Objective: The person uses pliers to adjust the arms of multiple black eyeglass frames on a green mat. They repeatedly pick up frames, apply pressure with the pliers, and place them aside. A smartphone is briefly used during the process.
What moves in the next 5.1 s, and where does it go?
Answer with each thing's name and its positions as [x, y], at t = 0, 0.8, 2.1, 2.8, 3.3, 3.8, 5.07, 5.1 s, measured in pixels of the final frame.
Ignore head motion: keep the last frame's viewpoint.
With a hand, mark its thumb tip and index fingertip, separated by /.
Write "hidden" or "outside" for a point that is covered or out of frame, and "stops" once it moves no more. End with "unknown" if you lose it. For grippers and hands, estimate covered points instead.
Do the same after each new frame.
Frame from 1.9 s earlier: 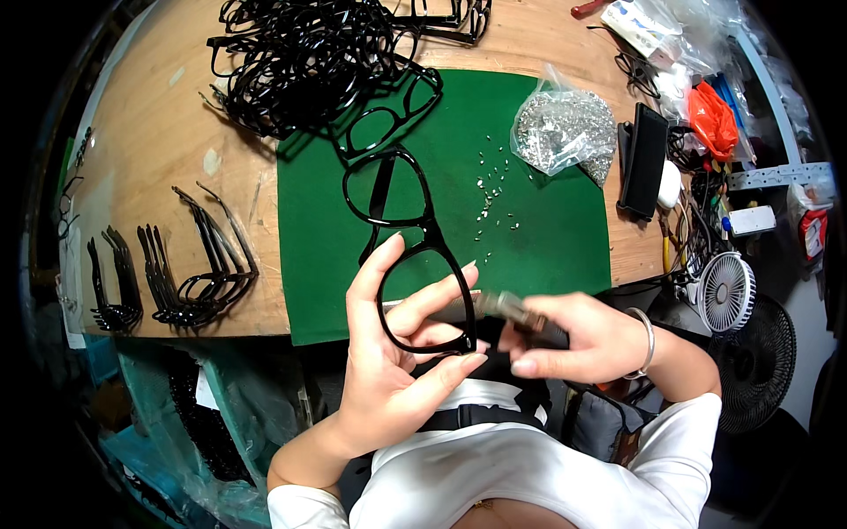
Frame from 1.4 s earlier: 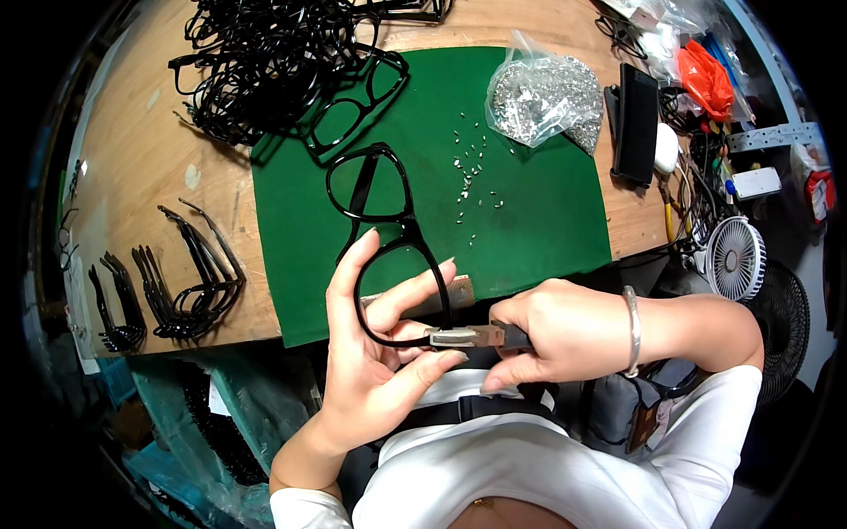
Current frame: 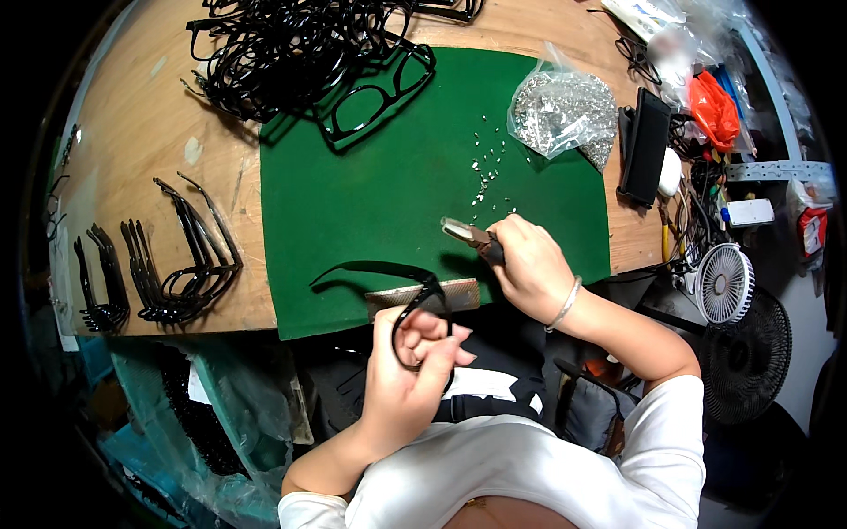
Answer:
pliers with dark handles: [482, 241] [470, 243] [511, 342] [523, 295] [493, 254] [495, 236] [520, 300] [522, 296]
black eyeglass frame: [416, 311] [440, 307] [434, 377] [434, 370] [251, 247] hidden hidden hidden
black eyeglass frame: [381, 95] [381, 95] [381, 95] [381, 95] [381, 95] [381, 95] [421, 105] [428, 110]
left hand: [446, 338]/[434, 319] [468, 343]/[452, 295] [458, 405]/[462, 346] [462, 391]/[463, 328] [287, 289]/[262, 240] [210, 299]/[190, 278] [374, 108]/[377, 116] [370, 103]/[380, 117]
right hand: [496, 258]/[493, 238] [489, 257]/[490, 241] [508, 376]/[505, 357] [525, 337]/[518, 303] [481, 283]/[487, 266] [483, 265]/[489, 253] [515, 315]/[515, 291] [518, 315]/[518, 291]

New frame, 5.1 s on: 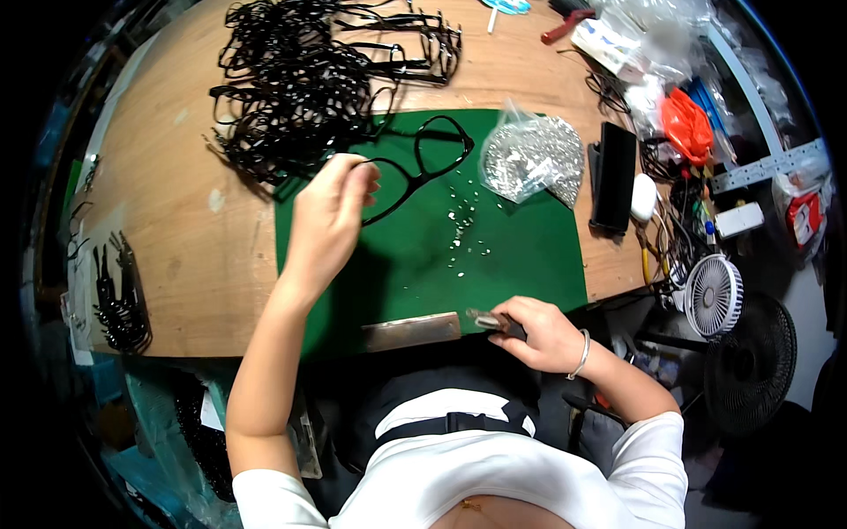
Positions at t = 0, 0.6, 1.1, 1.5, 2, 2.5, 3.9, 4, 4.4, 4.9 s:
pliers with dark handles: [502, 324] [490, 242] [496, 306] [488, 284] [496, 304] [473, 366] [467, 273] [473, 259] [485, 283] [477, 260]
black eyeglass frame: [413, 169] [360, 280] [398, 265] [376, 272] [385, 270] [394, 278] [398, 339] [401, 337] [426, 335] [433, 327]
left hand: [365, 166]/[374, 177] [403, 365]/[353, 321] [457, 348]/[382, 271] [448, 345]/[378, 291] [448, 366]/[371, 277] [440, 373]/[376, 279] [413, 363]/[422, 355] [420, 365]/[409, 327] [445, 368]/[424, 318] [457, 358]/[436, 303]
right hand: [499, 341]/[498, 320] [497, 258]/[502, 247] [460, 328]/[465, 318] [453, 327]/[458, 319] [473, 353]/[461, 337] [466, 395]/[478, 376] [481, 284]/[481, 273] [480, 281]/[484, 270] [470, 310]/[471, 299] [449, 296]/[449, 299]

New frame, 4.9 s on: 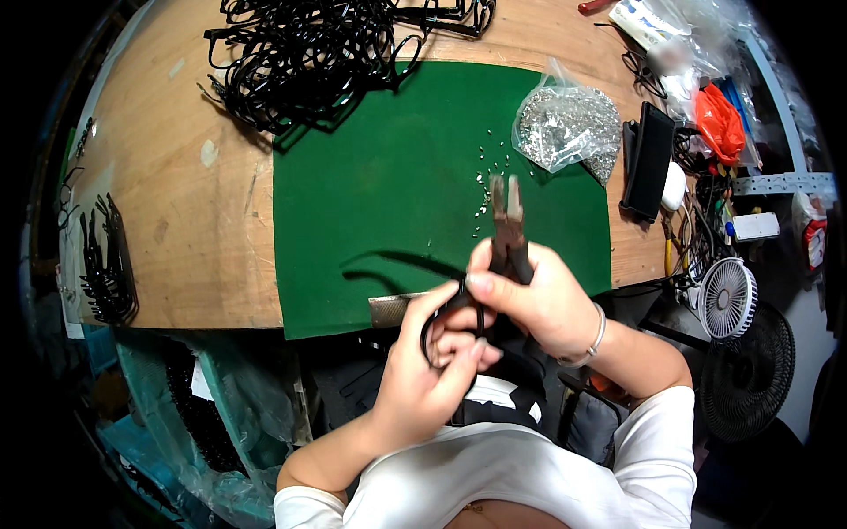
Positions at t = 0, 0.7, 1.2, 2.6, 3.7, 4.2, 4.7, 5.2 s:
pliers with dark handles: [510, 238] [482, 224] [508, 266] [501, 266] [508, 348] [505, 338] [509, 272] [503, 301]
black eyeglass frame: [450, 311] [414, 313] [434, 312] [450, 358] [428, 375] [436, 374] [246, 228] [207, 259]
left hand: [475, 349]/[455, 284] [440, 350]/[417, 294] [469, 351]/[443, 297] [477, 399]/[471, 327] [452, 409]/[466, 355] [459, 404]/[468, 342] [258, 270]/[249, 256] [426, 85]/[399, 64]
right hand: [474, 280]/[472, 281] [491, 242]/[495, 228] [458, 299]/[464, 289] [489, 316]/[478, 318] [502, 382]/[502, 359] [499, 373]/[515, 356] [498, 296]/[499, 275] [499, 317]/[501, 296]

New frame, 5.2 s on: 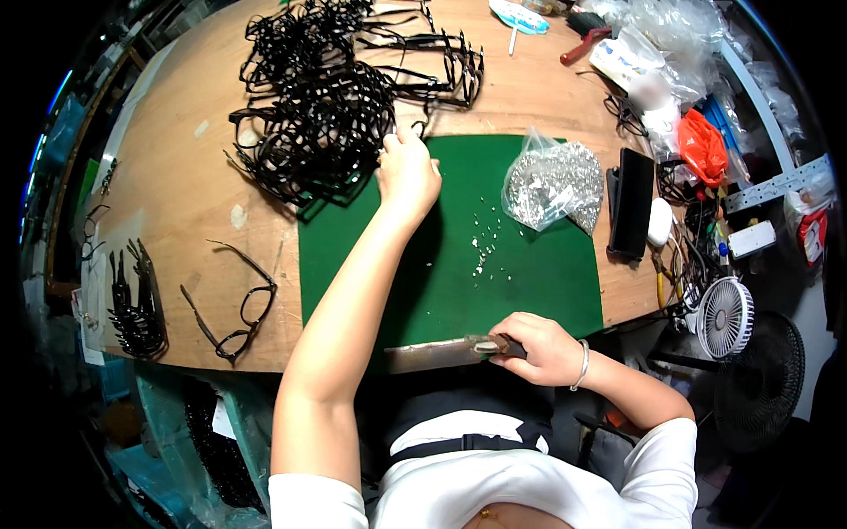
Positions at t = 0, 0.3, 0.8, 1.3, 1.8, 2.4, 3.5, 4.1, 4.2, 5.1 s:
pliers with dark handles: [500, 346] [449, 318] [485, 337] [480, 275] [497, 294] [487, 316] [501, 359] [491, 293] [498, 292] [488, 305]
black eyeglass frame: [408, 132] [450, 137] [379, 308] [393, 303] [391, 301] [412, 296] [419, 303] [432, 350] [436, 362] [443, 387]
left hand: [428, 158]/[403, 140] [400, 149]/[415, 160] [429, 380]/[374, 334] [450, 391]/[363, 307] [460, 373]/[384, 306] [477, 378]/[405, 292] [467, 379]/[410, 294] [453, 414]/[435, 349] [448, 385]/[454, 374] [472, 413]/[465, 348]
right hand: [497, 361]/[499, 342] [464, 326]/[464, 301] [503, 347]/[497, 306] [496, 294]/[498, 282] [492, 320]/[493, 305] [467, 360]/[468, 361] [494, 394]/[497, 373] [505, 307]/[507, 293] [508, 308]/[512, 296] [472, 337]/[473, 348]

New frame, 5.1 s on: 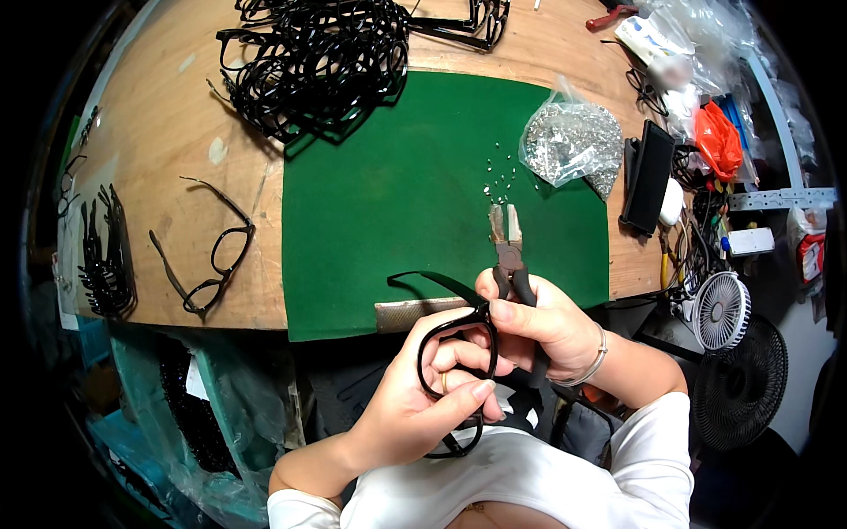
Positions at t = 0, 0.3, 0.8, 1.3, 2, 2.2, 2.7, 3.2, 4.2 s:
pliers with dark handles: [510, 259] [524, 260] [523, 282] [502, 342] [500, 286] [500, 278] [504, 269] [512, 261] [508, 232]
black eyeglass frame: [459, 357] [462, 339] [441, 364] [436, 375] [343, 282] [281, 242] [214, 270] stops
black eyeglass frame: hidden hidden hidden hidden hidden hidden hidden [333, 84] [471, 145]
left hand: [482, 386]/[475, 309] [484, 381]/[472, 310] [468, 393]/[461, 320] [455, 399]/[463, 348] [371, 325]/[356, 271] [290, 274]/[287, 247] [263, 205]/[240, 174] [346, 114]/[351, 93] [381, 121]/[395, 162]
right hand: [490, 296]/[486, 309] [490, 302]/[492, 303] [504, 325]/[491, 321] [497, 368]/[508, 350] [498, 303]/[501, 284] [496, 298]/[502, 279] [498, 291]/[505, 273] [503, 285]/[509, 270] [511, 252]/[516, 239]

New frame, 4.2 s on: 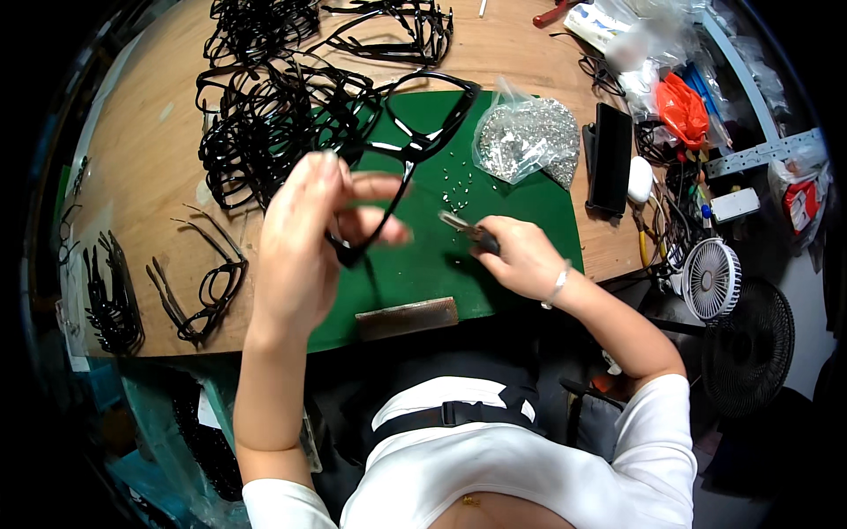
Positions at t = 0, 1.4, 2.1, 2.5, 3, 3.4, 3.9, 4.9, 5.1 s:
pliers with dark handles: [475, 234] [463, 268] [491, 295] [467, 356] [470, 314] [463, 247] [463, 276] [480, 336] [470, 336]
black eyeglass frame: [404, 161] [386, 249] [362, 263] [380, 268] [379, 265] [380, 299] [415, 320] [406, 370] [407, 371]
left hand: [326, 154]/[345, 185] [450, 331]/[374, 255] [432, 361]/[355, 264] [429, 368]/[363, 268] [429, 351]/[368, 266] [427, 372]/[357, 299] [434, 347]/[412, 304] [429, 392]/[431, 337] [429, 394]/[433, 341]
right hand: [480, 252]/[484, 240] [444, 311]/[448, 313] [472, 346]/[469, 334] [463, 384]/[480, 366] [463, 344]/[469, 333] [470, 262]/[475, 251] [434, 298]/[442, 288] [475, 364]/[475, 351] [468, 366]/[482, 350]

